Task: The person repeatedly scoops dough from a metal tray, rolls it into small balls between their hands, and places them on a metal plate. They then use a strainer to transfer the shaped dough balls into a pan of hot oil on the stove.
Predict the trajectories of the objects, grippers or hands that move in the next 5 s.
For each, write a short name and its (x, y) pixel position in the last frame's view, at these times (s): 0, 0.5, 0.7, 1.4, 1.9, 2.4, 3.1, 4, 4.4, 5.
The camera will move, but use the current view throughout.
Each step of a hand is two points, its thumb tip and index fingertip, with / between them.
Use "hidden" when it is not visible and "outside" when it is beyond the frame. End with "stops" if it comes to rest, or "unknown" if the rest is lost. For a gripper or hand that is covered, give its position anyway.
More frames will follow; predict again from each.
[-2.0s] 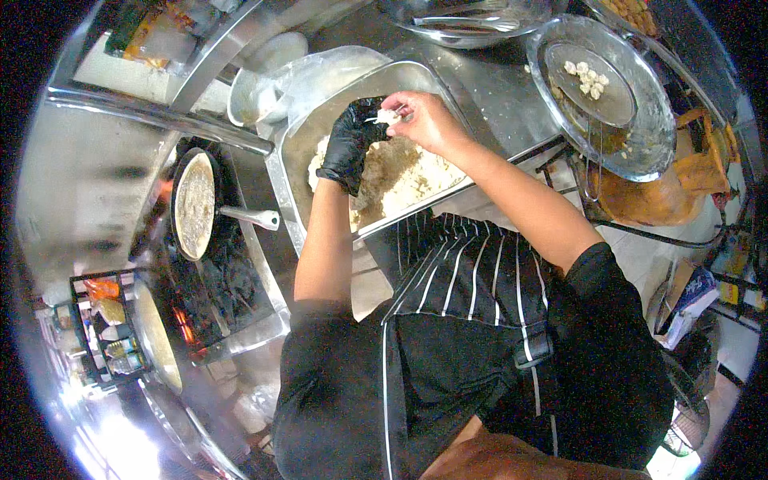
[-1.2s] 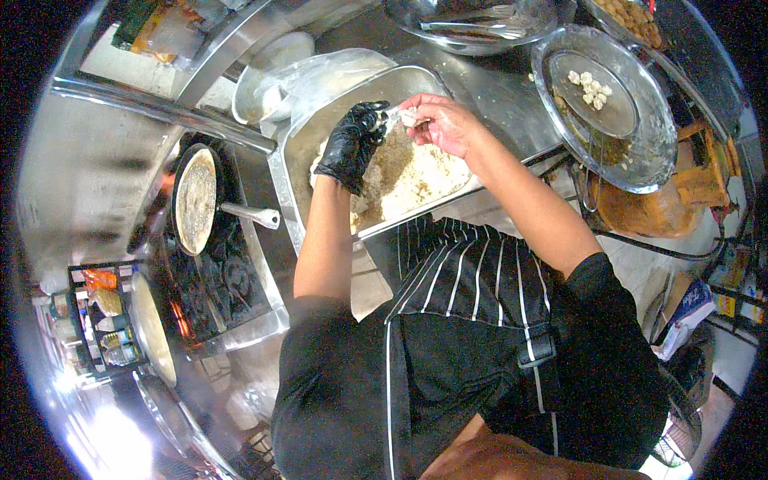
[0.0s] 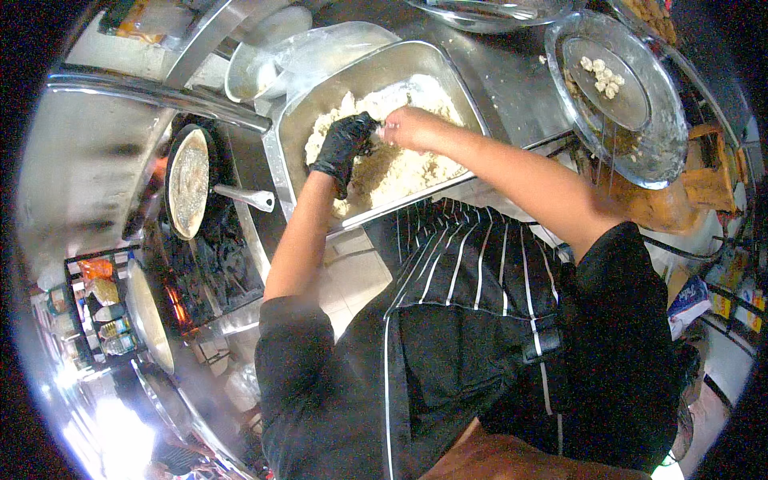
small white dough ball: (382, 131) (392, 113) (397, 104) (398, 101) (398, 99) (411, 97) (428, 95) (454, 111) hidden hidden
left hand: (371, 135)/(375, 127) (364, 111)/(358, 106) (358, 103)/(361, 91) (340, 92)/(352, 114) (350, 91)/(358, 84) (337, 95)/(345, 108) (345, 95)/(353, 87) (371, 98)/(373, 82) (496, 24)/(502, 45) (574, 47)/(583, 31)
right hand: (385, 140)/(390, 142) (382, 88)/(397, 114) (391, 91)/(384, 96) (402, 68)/(408, 101) (400, 80)/(398, 90) (421, 55)/(427, 90) (414, 61)/(414, 85) (455, 81)/(457, 90) (670, 92)/(646, 116) (643, 87)/(635, 81)

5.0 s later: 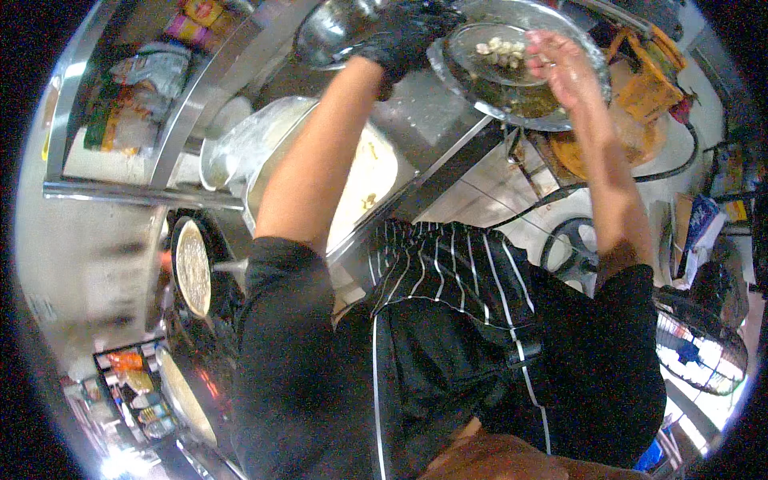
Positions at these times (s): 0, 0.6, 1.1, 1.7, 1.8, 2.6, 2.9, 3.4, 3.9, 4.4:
small white dough ball: hidden hidden hidden (374, 132) (373, 134) (339, 155) (344, 147) (352, 135) (351, 138) (350, 142)
left hand: (449, 39)/(455, 20) (351, 164)/(354, 135) (321, 149)/(321, 136) (370, 207)/(375, 192) (368, 198)/(376, 184) (317, 159)/(326, 156) (300, 143)/(319, 159) (309, 151)/(310, 136) (288, 144)/(303, 164) (315, 150)/(320, 144)
right hand: (536, 38)/(530, 38) outside/(531, 13) (461, 28)/(457, 12) (364, 113)/(355, 118) (359, 109)/(354, 123) (331, 144)/(332, 147) (341, 115)/(356, 139) (344, 119)/(342, 131) (357, 103)/(372, 133) (339, 142)/(343, 135)

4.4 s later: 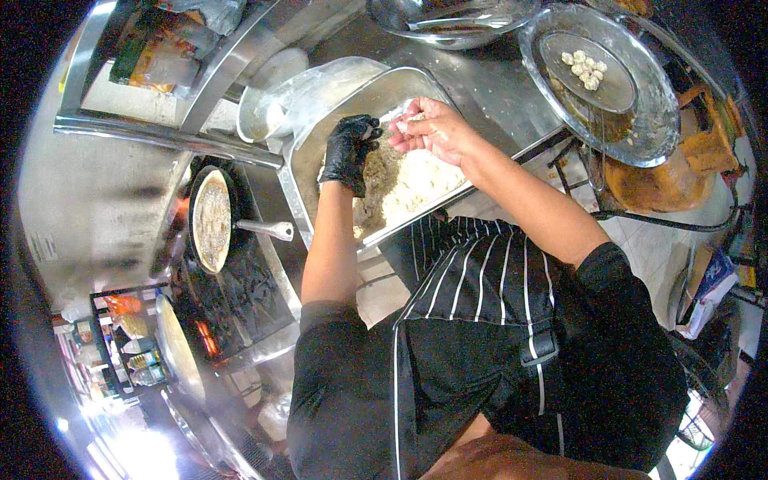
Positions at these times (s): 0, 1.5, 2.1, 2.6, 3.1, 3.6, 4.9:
small white dough ball: hidden hidden hidden hidden hidden (421, 140) (414, 116)
left hand: (366, 122)/(371, 116) (361, 96)/(370, 127) (504, 34)/(502, 20) (410, 123)/(408, 119) (444, 185)/(450, 176) (389, 123)/(394, 114) (349, 108)/(364, 135)
right hand: (400, 119)/(403, 113) (503, 78)/(504, 134) (597, 42)/(598, 40) (420, 111)/(410, 91) (420, 127)/(409, 118) (407, 114)/(399, 117) (408, 109)/(402, 117)

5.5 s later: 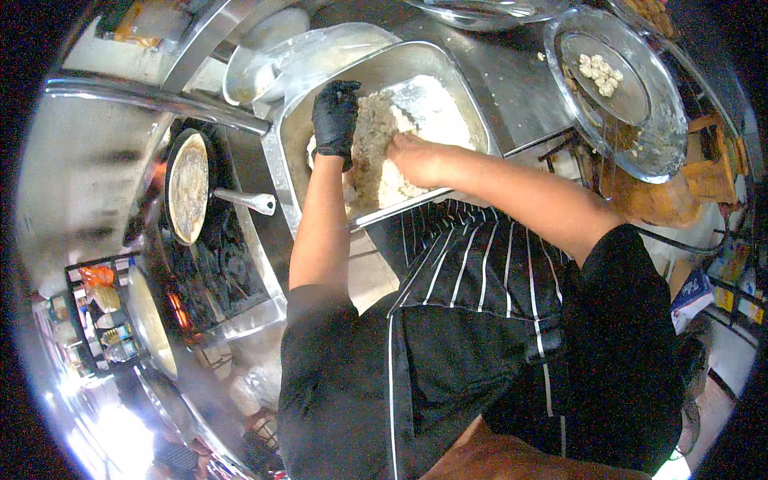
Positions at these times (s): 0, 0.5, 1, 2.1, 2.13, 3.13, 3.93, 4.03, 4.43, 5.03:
small white dough ball: hidden hidden (397, 140) (415, 99) (415, 102) (425, 85) (411, 71) (420, 77) stops
small white dough ball: hidden hidden hidden (361, 105) (362, 106) hidden (382, 90) (363, 95) (361, 99) (359, 104)
left hand: (348, 96)/(355, 85) (358, 91)/(363, 86) (355, 84)/(368, 83) (369, 97)/(374, 83) (369, 95)/(376, 83) (440, 157)/(434, 144) (380, 97)/(383, 80) (373, 91)/(378, 79) (361, 75)/(372, 100) (359, 82)/(370, 77)
right hand: (414, 160)/(398, 145) (410, 143)/(402, 142) (403, 147)/(395, 144) (406, 81)/(400, 94) (406, 79)/(400, 94) (416, 67)/(408, 69) (414, 51)/(401, 58) (411, 56)/(400, 62) (419, 48)/(421, 79) (414, 58)/(402, 72)

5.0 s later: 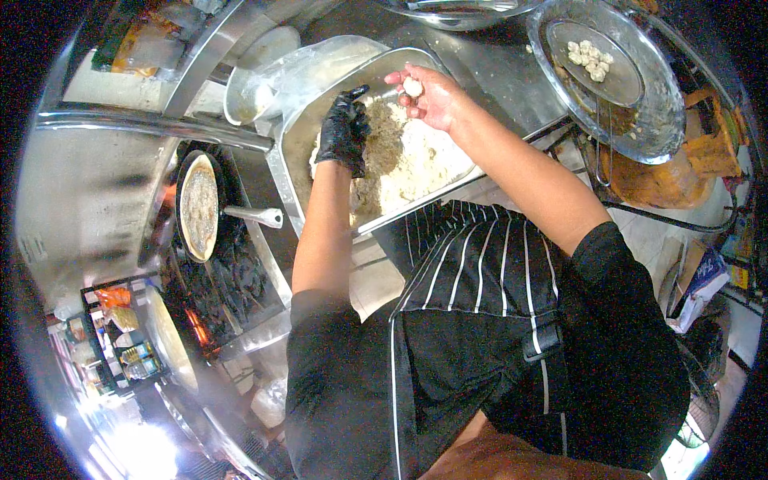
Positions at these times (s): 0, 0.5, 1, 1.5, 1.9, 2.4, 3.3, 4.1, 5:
left hand: (352, 94)/(363, 88) (339, 89)/(356, 102) (355, 96)/(362, 104) (441, 65)/(441, 77) (550, 61)/(548, 44) (408, 157)/(408, 154) (417, 165)/(409, 136) (380, 162)/(383, 155) (357, 133)/(363, 128)
right hand: (402, 65)/(393, 80) (407, 55)/(412, 85) (403, 60)/(403, 91) (552, 24)/(536, 41) (611, 25)/(609, 27) outside (442, 132)/(438, 123) (434, 126)/(431, 118) (417, 133)/(402, 118)

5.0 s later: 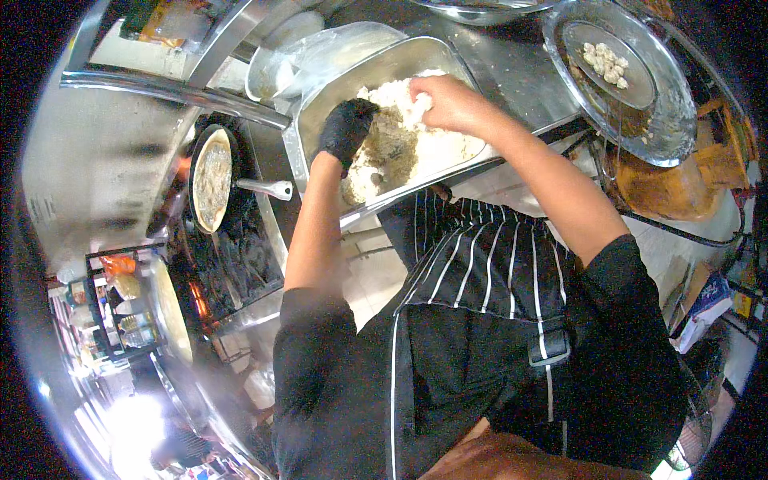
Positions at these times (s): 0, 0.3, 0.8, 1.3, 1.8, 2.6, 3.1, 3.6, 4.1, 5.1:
small white dough ball: (421, 103) (416, 96) (407, 83) (412, 80) (422, 73) (427, 74) (430, 75) (424, 71) hidden hidden
small white dough ball: hidden hidden hidden hidden hidden hidden (400, 110) (394, 133) (389, 155) hidden
left hand: (374, 113)/(380, 109) (423, 112)/(419, 100) (399, 96)/(401, 84) (413, 94)/(407, 56) (405, 97)/(406, 87) (434, 143)/(441, 130) (404, 119)/(410, 101) (407, 115)/(415, 111) (394, 159)/(393, 147) (378, 71)/(386, 95)
right hand: (431, 117)/(418, 101) (459, 114)/(427, 104) (405, 88)/(406, 71) (404, 89)/(407, 79) (414, 78)/(418, 71) (412, 56)/(414, 82) (415, 82)/(415, 76) (408, 77)/(412, 78) (412, 81)/(406, 84) (412, 54)/(433, 82)

